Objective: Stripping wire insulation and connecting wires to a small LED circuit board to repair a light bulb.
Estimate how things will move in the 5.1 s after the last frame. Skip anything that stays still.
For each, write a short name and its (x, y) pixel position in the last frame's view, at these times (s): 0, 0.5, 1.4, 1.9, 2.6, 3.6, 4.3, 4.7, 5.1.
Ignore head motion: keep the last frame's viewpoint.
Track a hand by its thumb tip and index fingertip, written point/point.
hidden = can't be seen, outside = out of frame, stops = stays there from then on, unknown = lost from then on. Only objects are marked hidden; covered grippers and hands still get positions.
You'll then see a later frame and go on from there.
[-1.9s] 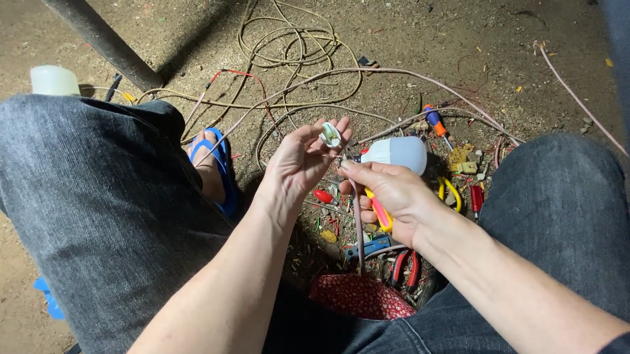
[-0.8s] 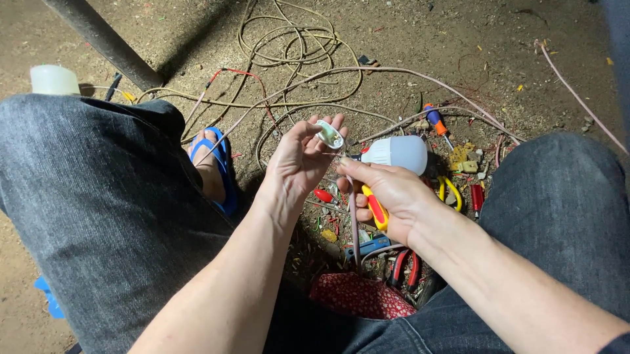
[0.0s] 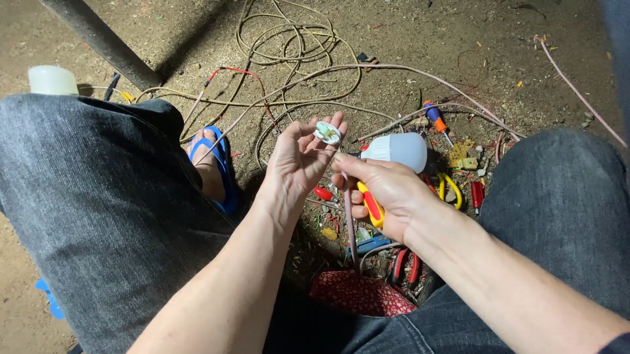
yellow and red screwdriver: (364, 191) (364, 190) (362, 192) (369, 206) (354, 199) (364, 199) stops
long pale pink electrical cable: (348, 211) (348, 211) (348, 211) (350, 210) (336, 215) (350, 216) stops
left hand: (311, 128)/(315, 120) (312, 129)/(316, 118) (317, 131)/(320, 119) (315, 131)/(321, 120) (318, 134)/(324, 121) (314, 132)/(322, 110) (321, 132)/(329, 115) (322, 133)/(329, 115) (331, 136)/(332, 112)
right hand: (333, 153)/(338, 169) (333, 153)/(336, 168) (338, 157)/(335, 171) (349, 158)/(339, 172) (344, 166)/(327, 175) (346, 165)/(335, 179) (348, 161)/(337, 175) stops

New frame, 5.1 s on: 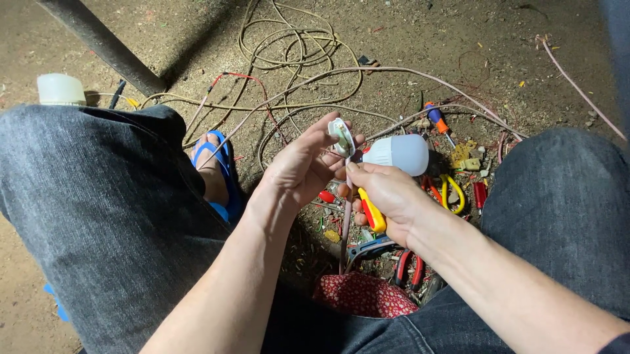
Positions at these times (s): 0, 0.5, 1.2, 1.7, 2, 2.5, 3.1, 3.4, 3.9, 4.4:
small white and green inline switch: (342, 138) (341, 133) (334, 124) (328, 120) (331, 123) (337, 126) (337, 125) (335, 122) (333, 126) (335, 133)
yellow and red screwdriver: (365, 199) (363, 197) (373, 193) (392, 209) (373, 214) (374, 209) (373, 209) (373, 209) (373, 215) (371, 216)
long pale pink electrical cable: (348, 216) (346, 211) (335, 201) (330, 198) (333, 199) (333, 201) (332, 201) (333, 200) (332, 203) (327, 206)
left hand: (333, 138)/(333, 114) (335, 138)/(334, 112) (335, 137)/(335, 115) (328, 135)/(326, 114) (331, 136)/(323, 113) (337, 136)/(324, 107) (337, 134)/(324, 111) (337, 135)/(326, 111) (322, 114)/(324, 114) (322, 125)/(322, 112)
right hand: (350, 162)/(338, 174) (348, 160)/(340, 170) (354, 162)/(346, 161) (354, 149)/(364, 148) (335, 164)/(345, 171) (334, 161)/(344, 168) (333, 160)/(345, 168) (334, 160)/(345, 169) (334, 165)/(344, 175) (330, 169)/(340, 176)

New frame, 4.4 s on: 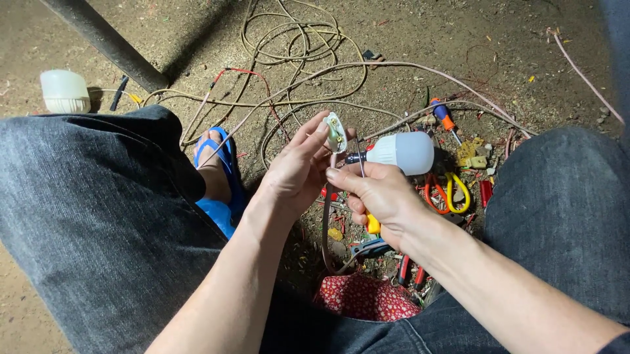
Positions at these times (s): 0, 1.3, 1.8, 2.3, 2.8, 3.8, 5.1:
small white and green inline switch: (336, 133) (334, 129) (335, 127) (338, 127) (338, 132) (346, 140) (349, 144)
yellow and red screwdriver: (372, 219) (374, 215) (373, 214) (373, 215) (403, 168) (394, 155) (391, 160)
left hand: (321, 126)/(322, 111) (324, 120)/(327, 103) (323, 124)/(323, 103) (327, 128)/(327, 106) (329, 137)/(329, 113) (339, 138)/(339, 113) (343, 142)/(341, 122)
right hand: (330, 171)/(341, 178) (330, 166)/(342, 174) (333, 164)/(345, 173) (334, 167)/(336, 167) (387, 151)/(375, 143) (379, 143)/(363, 134) (379, 149)/(365, 135)

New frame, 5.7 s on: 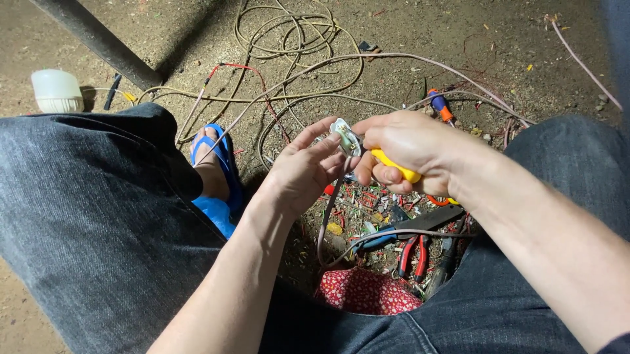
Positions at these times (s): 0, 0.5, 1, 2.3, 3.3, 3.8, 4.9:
yellow and red screwdriver: (382, 157) (387, 151) (386, 152) (388, 154) (386, 138) (388, 142) (394, 157)
long pale pink electrical cable: (327, 211) (326, 209) (325, 211) (315, 211) (317, 205) (317, 205) (310, 218)
left hand: (336, 135)/(334, 119) (334, 137)/(332, 116) (334, 138)/(334, 116) (335, 141)/(334, 109) (342, 149)/(334, 123) (343, 152)/(339, 155) (348, 154)/(342, 144)
right hand: (372, 140)/(360, 125) (373, 139)/(360, 126) (370, 140)/(359, 125) (376, 141)/(358, 126) (355, 107)/(357, 119) (350, 107)/(354, 117) (362, 109)/(363, 118)

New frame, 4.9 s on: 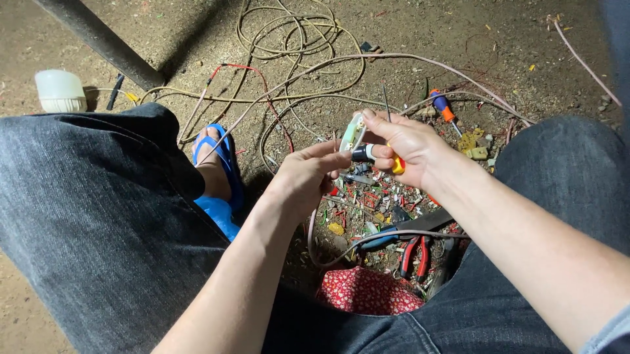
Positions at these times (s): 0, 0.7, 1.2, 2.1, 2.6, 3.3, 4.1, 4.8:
small white and green inline switch: (353, 133) (350, 137) (353, 139) (345, 140) (349, 136) (348, 136) (335, 128) (317, 126)
yellow and red screwdriver: (396, 158) (391, 161) (393, 160) (388, 168) (390, 164) (392, 169) (387, 163) (355, 170)
long pale pink electrical cable: (312, 218) (311, 253) (305, 243) (307, 243) (309, 225) (308, 229) (322, 210) (326, 206)
left hand: (350, 154)/(344, 145) (345, 152)/(337, 156) (343, 156)/(341, 157) (328, 156)/(330, 158) (336, 145)/(331, 148) (332, 154)/(335, 155) (331, 134)/(332, 144) (309, 132)/(315, 137)
right hand: (364, 111)/(365, 119) (365, 117)/(372, 127) (363, 118)/(371, 133) (362, 124)/(358, 130) (367, 123)/(364, 126) (366, 120)/(359, 123) (355, 111)/(355, 119) (324, 154)/(329, 159)

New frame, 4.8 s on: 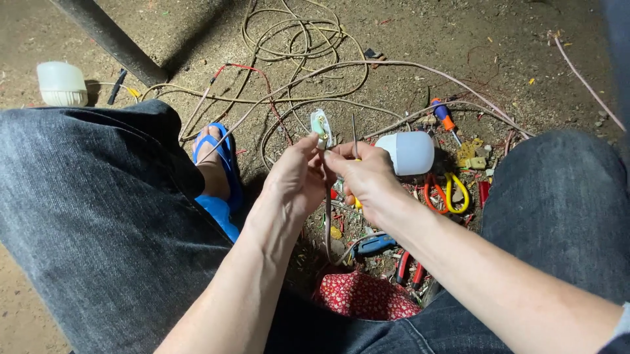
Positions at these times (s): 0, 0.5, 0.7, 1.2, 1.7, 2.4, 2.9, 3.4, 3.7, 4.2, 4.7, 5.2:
small white and green inline switch: (321, 128) (320, 126) (320, 124) (322, 128) (321, 129) (320, 130) (321, 133) (319, 132) (318, 134) (324, 135) (327, 137) (331, 140)
yellow and red screwdriver: (357, 172) (355, 166) (354, 164) (351, 193) (350, 190) (350, 193) (352, 194) (356, 194) (357, 193) (368, 161) (371, 155) (370, 155)
left hand: (313, 133)/(318, 139) (312, 132)/(321, 140) (314, 128)/(337, 128) (317, 129)/(343, 131) (312, 117)/(340, 127) (312, 123)/(341, 129) (314, 129)/(320, 135) (313, 133)/(312, 142) (313, 132)/(312, 140) (322, 132)/(321, 141) (329, 135)/(327, 141) (331, 137)/(326, 142)
right hand: (327, 156)/(331, 160) (333, 156)/(332, 157) (333, 154)/(333, 156) (330, 149)/(329, 157) (324, 148)/(329, 155) (323, 151)/(329, 154) (325, 154)/(338, 158) (327, 152)/(343, 157) (333, 149)/(341, 157) (354, 142)/(348, 135) stops

